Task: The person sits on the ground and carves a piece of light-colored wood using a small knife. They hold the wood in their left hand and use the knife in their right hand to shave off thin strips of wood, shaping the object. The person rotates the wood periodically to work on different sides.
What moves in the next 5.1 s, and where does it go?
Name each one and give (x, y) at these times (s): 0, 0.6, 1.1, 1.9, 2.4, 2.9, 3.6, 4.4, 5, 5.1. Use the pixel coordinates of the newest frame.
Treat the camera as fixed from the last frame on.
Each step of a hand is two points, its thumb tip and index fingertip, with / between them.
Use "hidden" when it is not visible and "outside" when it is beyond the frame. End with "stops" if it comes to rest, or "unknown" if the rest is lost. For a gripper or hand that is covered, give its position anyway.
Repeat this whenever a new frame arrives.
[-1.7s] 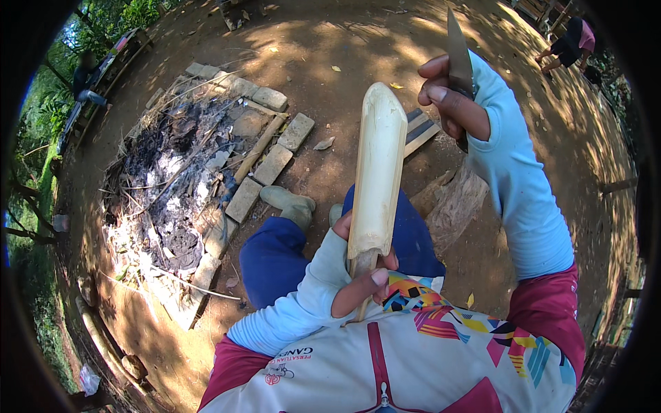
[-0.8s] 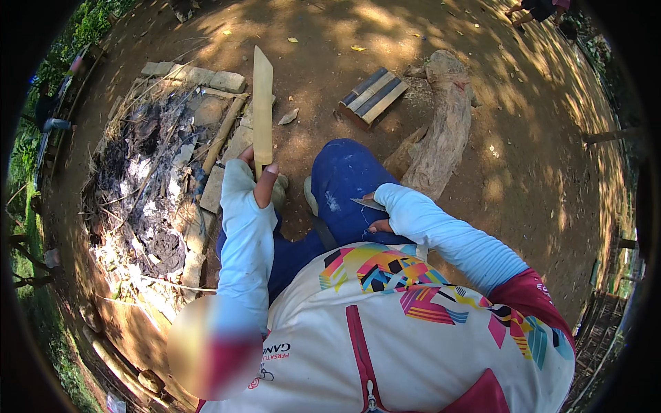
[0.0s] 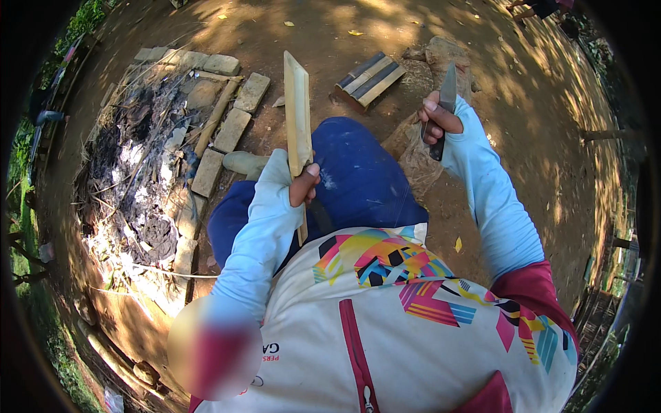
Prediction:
carved light wooden scoop: (299, 134) (380, 155) (292, 130) (275, 141) (236, 152) (214, 132) (179, 145) (216, 143) (277, 81) (300, 62)
small black-handled knife: (445, 106) (462, 116) (460, 169) (437, 151) (409, 166) hidden hidden (377, 118) (425, 78) (418, 82)
left hand: (318, 166)/(307, 162) (368, 194)/(356, 177) (304, 160)/(291, 158) (294, 166)/(283, 165) (256, 169)/(250, 168) (239, 170)/(237, 133) (162, 235)/(216, 113) (303, 196)/(282, 144) (357, 118)/(333, 107) (368, 112)/(346, 101)
right hand: (423, 103)/(428, 110) (453, 128)/(459, 125) (450, 157)/(442, 173) (427, 151)/(440, 157) (403, 176)/(417, 180) (384, 173)/(402, 143) (390, 138)/(383, 105) (376, 127)/(350, 100) (442, 105)/(397, 83) (435, 113)/(389, 94)

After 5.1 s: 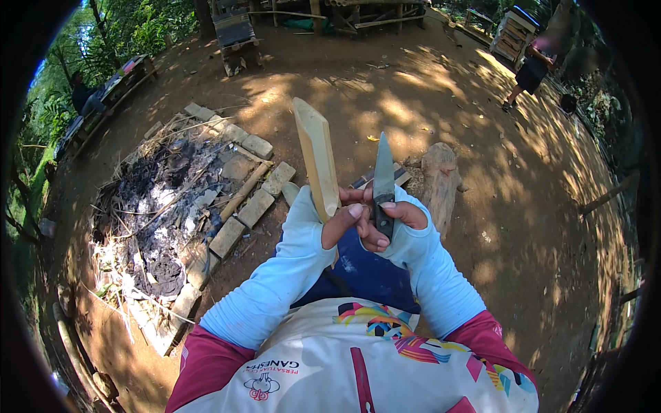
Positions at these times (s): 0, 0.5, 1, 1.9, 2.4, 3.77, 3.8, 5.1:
carved light wooden scoop: (320, 170) (291, 171) (291, 179) (303, 178) (303, 177) (305, 197) (304, 197) (307, 178)
small black-handled knife: (383, 187) (387, 188) (410, 207) (481, 243) (427, 197) (351, 128) (348, 135) (338, 219)
left hand: (354, 204)/(343, 197) (326, 201)/(313, 196) (299, 227)/(321, 224) (288, 215)/(347, 222) (267, 173)/(333, 169) (276, 199)/(326, 191) (275, 199)/(324, 191) (326, 235)/(303, 188)
right hand: (392, 205)/(366, 194) (384, 199)/(375, 190) (392, 253)/(378, 230) (457, 303)/(396, 300) (411, 199)/(406, 201) (347, 116)/(336, 125) (349, 124)/(338, 130) (355, 232)/(334, 203)

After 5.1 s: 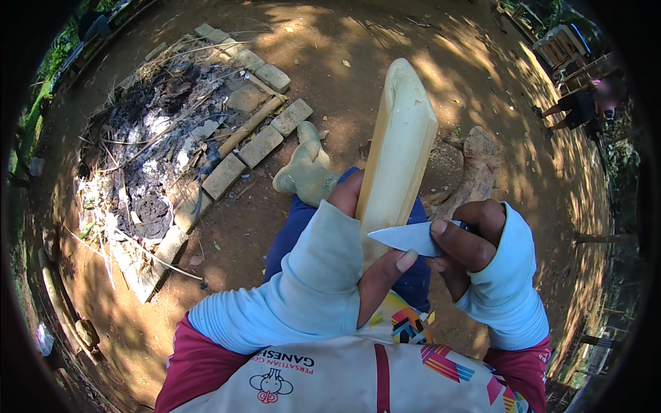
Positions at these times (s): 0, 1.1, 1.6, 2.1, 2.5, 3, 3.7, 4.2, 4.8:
carved light wooden scoop: (393, 165) (396, 174) (385, 169) (398, 172) (397, 172) (392, 172) (372, 162) (366, 169) (363, 167)
small black-handled knife: (426, 239) (466, 184) (444, 221) (428, 234) (425, 233) (425, 221) (471, 171) (430, 156) (401, 136)
left hand: (407, 261)/(381, 177) (405, 231)/(381, 189) (400, 244)/(379, 147) (411, 256)/(383, 156) (410, 250)/(385, 185) (409, 233)/(383, 197) (388, 220)/(368, 178) (373, 228)/(374, 167) (364, 241)/(359, 146)
right hand: (435, 255)/(437, 225) (460, 211)/(476, 178) (436, 236)/(445, 207) (421, 250)/(429, 221) (423, 246)/(430, 219) (423, 236)/(432, 211) (463, 177)/(447, 154) (377, 184)/(397, 147) (404, 165)/(408, 141)

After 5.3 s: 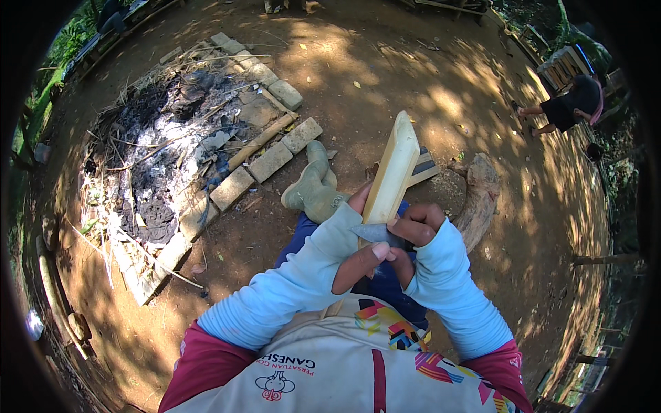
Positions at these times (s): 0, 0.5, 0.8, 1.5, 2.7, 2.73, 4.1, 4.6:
carved light wooden scoop: (388, 184) (399, 191) (395, 212) (387, 202) (399, 203) (399, 203) (383, 209) (367, 192)
small black-handled knife: (384, 235) (398, 224) (418, 206) (397, 249) (405, 239) (405, 239) (412, 203) (427, 202)
left hand: (388, 251)/(380, 185) (399, 241)/(394, 198) (401, 249)/(395, 211) (390, 265)/(380, 191) (405, 246)/(398, 202) (404, 247)/(397, 200) (379, 262)/(365, 192) (377, 240)/(356, 173)
right hand: (390, 250)/(396, 226) (398, 238)/(407, 217) (411, 223)/(425, 201) (399, 263)/(406, 241) (408, 255)/(416, 236) (407, 257)/(416, 237) (391, 218)/(398, 220) (402, 215)/(409, 216)

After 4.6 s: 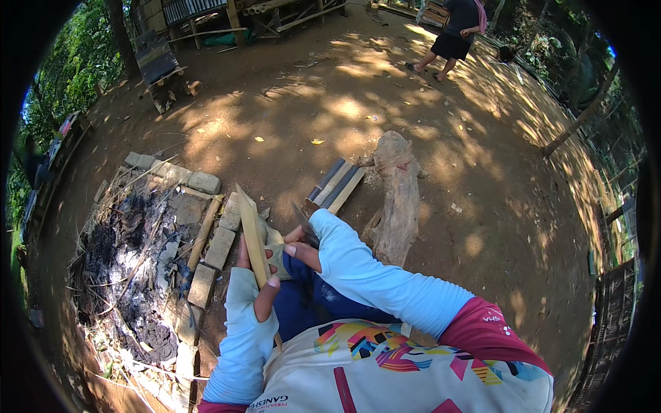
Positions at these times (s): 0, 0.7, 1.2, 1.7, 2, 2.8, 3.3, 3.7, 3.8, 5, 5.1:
carved light wooden scoop: (255, 246) (276, 242) (248, 254) (239, 251) (239, 250) (243, 248) (246, 248) (246, 250) (240, 262) (260, 288) (261, 292)
small black-handled knife: (307, 224) (296, 244) (352, 174) (372, 213) (369, 216) (352, 236) (350, 239) (350, 239) (344, 234) (317, 285) (318, 287)
left hand: (280, 279)/(244, 235) (294, 286)/(255, 238) (252, 269)/(252, 246) (236, 257)/(250, 241) (236, 260)/(250, 241) (246, 267)/(254, 243) (250, 270)/(253, 242) (250, 271)/(258, 246) (251, 272)/(261, 247) (288, 298)/(262, 272) (296, 306)/(264, 276)
right hand: (287, 249)/(301, 244) (276, 264)/(290, 255) (332, 187)/(340, 185) (363, 229)/(368, 223) (362, 229)/(364, 217) (350, 249)/(351, 236) (348, 254)/(348, 238) (348, 248)/(348, 235) (345, 241)/(345, 233) (332, 295)/(315, 274) (334, 296)/(315, 275)

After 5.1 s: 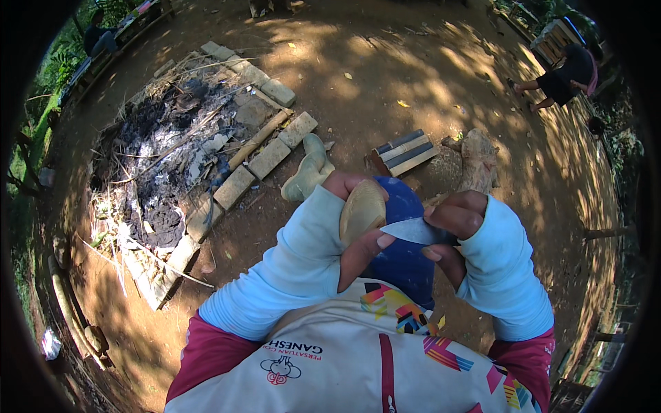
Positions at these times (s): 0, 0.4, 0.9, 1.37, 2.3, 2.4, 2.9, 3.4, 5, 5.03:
carved light wooden scoop: (362, 212) (364, 221) (364, 223) (362, 224) (360, 223) (360, 223) (359, 226) (356, 227) (362, 227) (362, 227)
small black-handled knife: (423, 232) (419, 240) (413, 242) (410, 240) (409, 243) stops
left hand: (397, 243)/(372, 195) (400, 267)/(379, 202) (396, 270)/(375, 210) (388, 263)/(373, 212) (390, 264)/(372, 217) (391, 268)/(372, 211) (390, 267)/(372, 216) (390, 261)/(373, 227) (394, 263)/(373, 218) (393, 263)/(373, 218)
right hand: (430, 249)/(434, 218) (428, 257)/(426, 226) (424, 258)/(418, 228) (411, 250)/(416, 238) (412, 255)/(414, 241) (411, 256)/(414, 243) (412, 258)/(414, 244) (412, 256)/(415, 245) (416, 258)/(409, 229) (416, 258)/(409, 228)

